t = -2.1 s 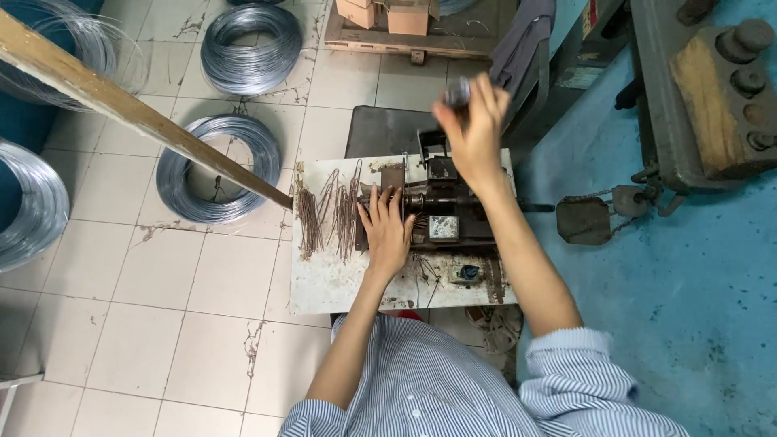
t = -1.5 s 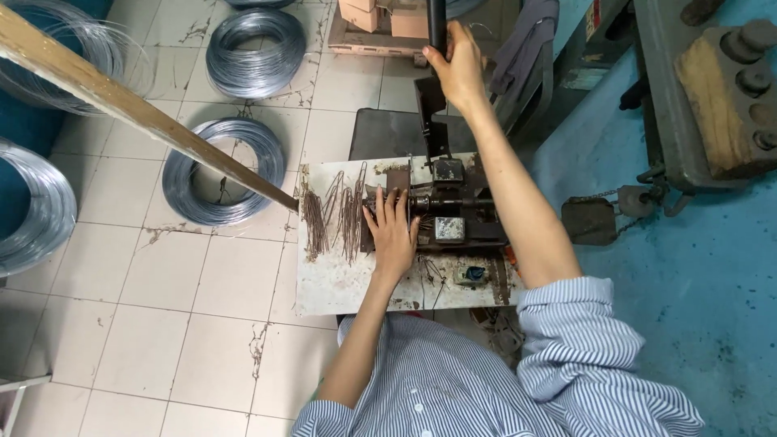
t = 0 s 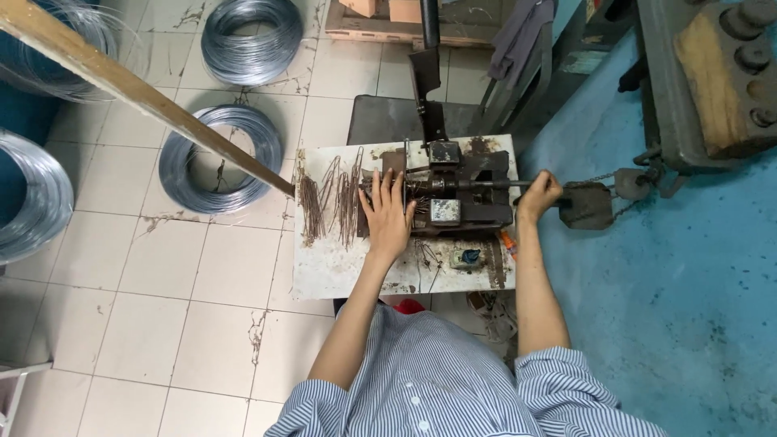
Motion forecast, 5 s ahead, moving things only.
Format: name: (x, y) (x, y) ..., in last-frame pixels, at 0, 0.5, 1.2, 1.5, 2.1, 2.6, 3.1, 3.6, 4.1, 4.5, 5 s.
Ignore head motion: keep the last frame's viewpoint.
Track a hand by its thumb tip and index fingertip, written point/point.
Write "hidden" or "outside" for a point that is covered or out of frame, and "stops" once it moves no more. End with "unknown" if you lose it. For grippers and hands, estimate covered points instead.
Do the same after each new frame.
thin bent wire piece: hidden hidden hidden hidden hidden hidden (344, 224) (372, 195) (413, 188) (411, 180) (422, 180)
left hand: (415, 200)/(401, 174) (415, 197)/(390, 168) (415, 200)/(393, 169) (419, 209)/(395, 176) (351, 238)/(340, 234) (347, 230)/(343, 230) (337, 229)/(336, 229) (362, 213)/(360, 209) (405, 224)/(398, 202) (388, 207)/(397, 192) (400, 212)/(407, 206)
right hand: (541, 172)/(532, 183) (525, 169)/(531, 169) (425, 196)/(426, 193) (426, 197)/(422, 185) (362, 255)/(359, 229) (356, 248)/(355, 231) (356, 247)/(350, 236) (388, 181)/(386, 174) (429, 171)/(424, 167) (428, 167)/(424, 166) (428, 171)/(425, 173)

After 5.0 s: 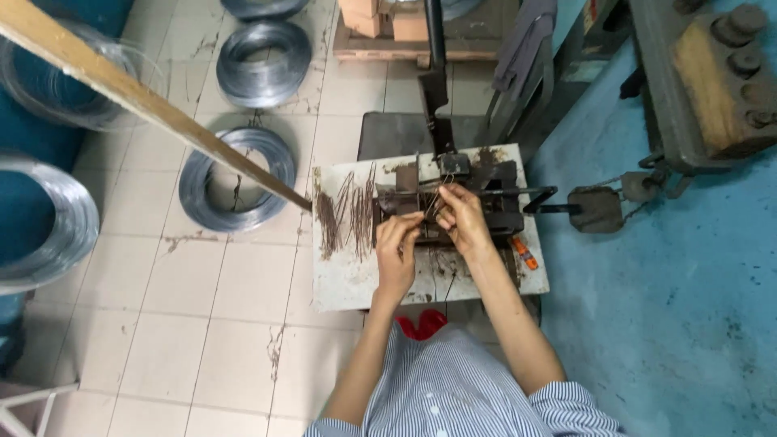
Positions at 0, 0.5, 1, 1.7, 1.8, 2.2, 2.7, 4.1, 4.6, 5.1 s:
thin bent wire piece: (437, 198) (434, 188) (416, 195) (421, 197) (425, 196) (434, 197) (432, 198) hidden hidden hidden
left hand: (419, 229)/(425, 223) (430, 229)/(411, 207) (394, 227)/(385, 204) (404, 221)/(410, 192) (406, 223)/(412, 191) (408, 224)/(416, 193) (405, 224)/(417, 195) (428, 228)/(429, 198) (428, 228)/(428, 197) (430, 229)/(418, 187)
right hand: (442, 189)/(439, 190) (452, 188)/(448, 179) (442, 196)/(444, 195) (438, 202)/(440, 191) (453, 203)/(461, 190) (464, 203)/(470, 200) (458, 202)/(463, 202) (542, 191)/(557, 191) (534, 188)/(545, 197) (531, 189)/(535, 203)

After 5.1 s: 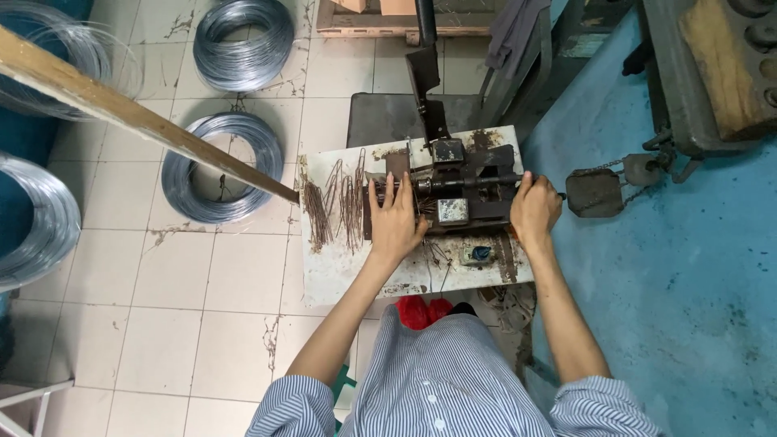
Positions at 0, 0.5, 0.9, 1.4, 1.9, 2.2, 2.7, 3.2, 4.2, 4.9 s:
black clamp lever with plate: (426, 55) (426, 55) (426, 55) (426, 55) (426, 60) (431, 75) (458, 186) stops
black crank handle: (532, 186) (528, 168) (536, 133) (527, 192) (521, 193) (520, 193) (519, 193) (519, 193) (528, 216) (550, 151)
left hand: (421, 220)/(408, 175) (419, 222)/(405, 180) (418, 223)/(407, 181) (423, 208)/(407, 177) (433, 100)/(397, 68) (437, 105)/(407, 74) (505, 242)/(502, 241) (491, 322)/(493, 273) (510, 253)/(506, 240) (514, 253)/(507, 236)
right hand: (528, 174)/(532, 188) (527, 164)/(525, 170) (525, 172)/(524, 152) (520, 172)/(526, 198) (489, 161)/(500, 156) (495, 157)/(502, 156) (498, 156)/(504, 156) (499, 160)/(501, 161) (538, 254)/(545, 259) (593, 123)/(583, 116)

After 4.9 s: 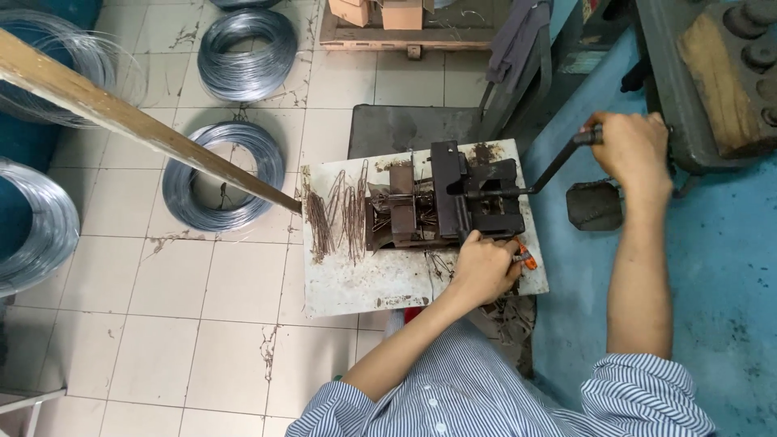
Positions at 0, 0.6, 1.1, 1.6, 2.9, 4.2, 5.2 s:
black crank handle: (555, 164) (538, 148) (525, 204) (550, 221) (530, 224) (536, 149) (525, 205)
right hand: (597, 137)/(587, 130) (546, 135)/(568, 88) (527, 243)/(523, 220) (623, 226)/(608, 215) (537, 261)/(538, 248) (545, 135)/(566, 89) (530, 241)/(527, 216)

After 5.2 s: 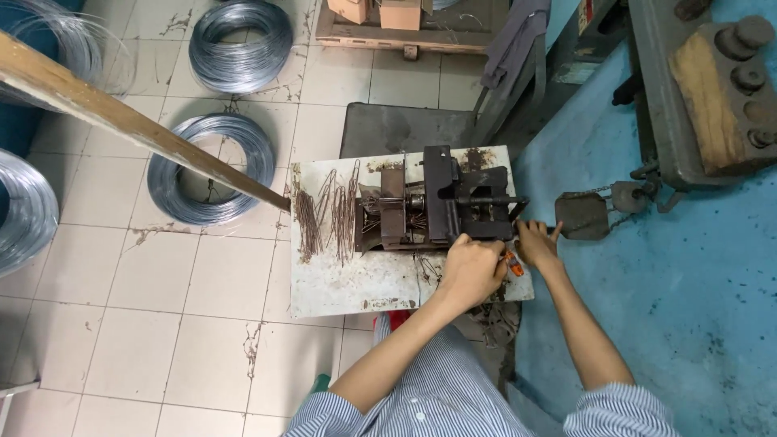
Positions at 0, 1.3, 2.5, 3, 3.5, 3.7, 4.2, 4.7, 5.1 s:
black crank handle: (517, 210) (545, 156) (531, 240) (554, 176) (534, 153) (526, 162) (524, 206) (527, 236) (542, 231)
left hand: (504, 263)/(499, 260) (513, 266)/(508, 245) (508, 264)/(507, 245) (514, 269)/(510, 246) (513, 269)/(512, 247) (516, 268)/(511, 252) (511, 265)/(504, 257) (504, 263)/(499, 255) (501, 263)/(496, 260)
right hand: (520, 246)/(519, 221) (568, 127)/(602, 101) (557, 290)/(558, 277) (603, 167)/(616, 140) (544, 133)/(577, 89) (533, 154)/(549, 112) (530, 231)/(524, 211) (547, 283)/(547, 274) (579, 277)/(583, 268)

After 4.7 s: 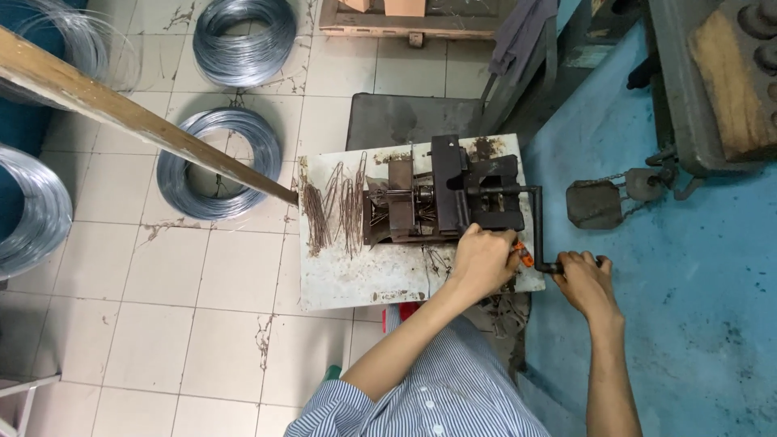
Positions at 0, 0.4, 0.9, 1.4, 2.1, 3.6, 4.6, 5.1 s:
black clamp lever with plate: (459, 193) (459, 194) (463, 194) (462, 192) (463, 195) (439, 61) stops
black crank handle: (538, 228) (554, 224) (559, 151) (534, 192) (535, 198) (535, 198) (558, 196) (550, 202)
left hand: (515, 257)/(510, 249) (512, 256)/(506, 254) (518, 256)/(510, 251) (519, 255)/(515, 243) (431, 203)/(411, 177) (427, 230)/(414, 185) stops
right hand: (558, 276)/(559, 266) (592, 270)/(597, 260) (596, 122)/(611, 110) (536, 190)/(537, 181) (459, 268)/(477, 252) (499, 122)/(504, 118) (554, 173)/(561, 173) (428, 201)/(431, 197)

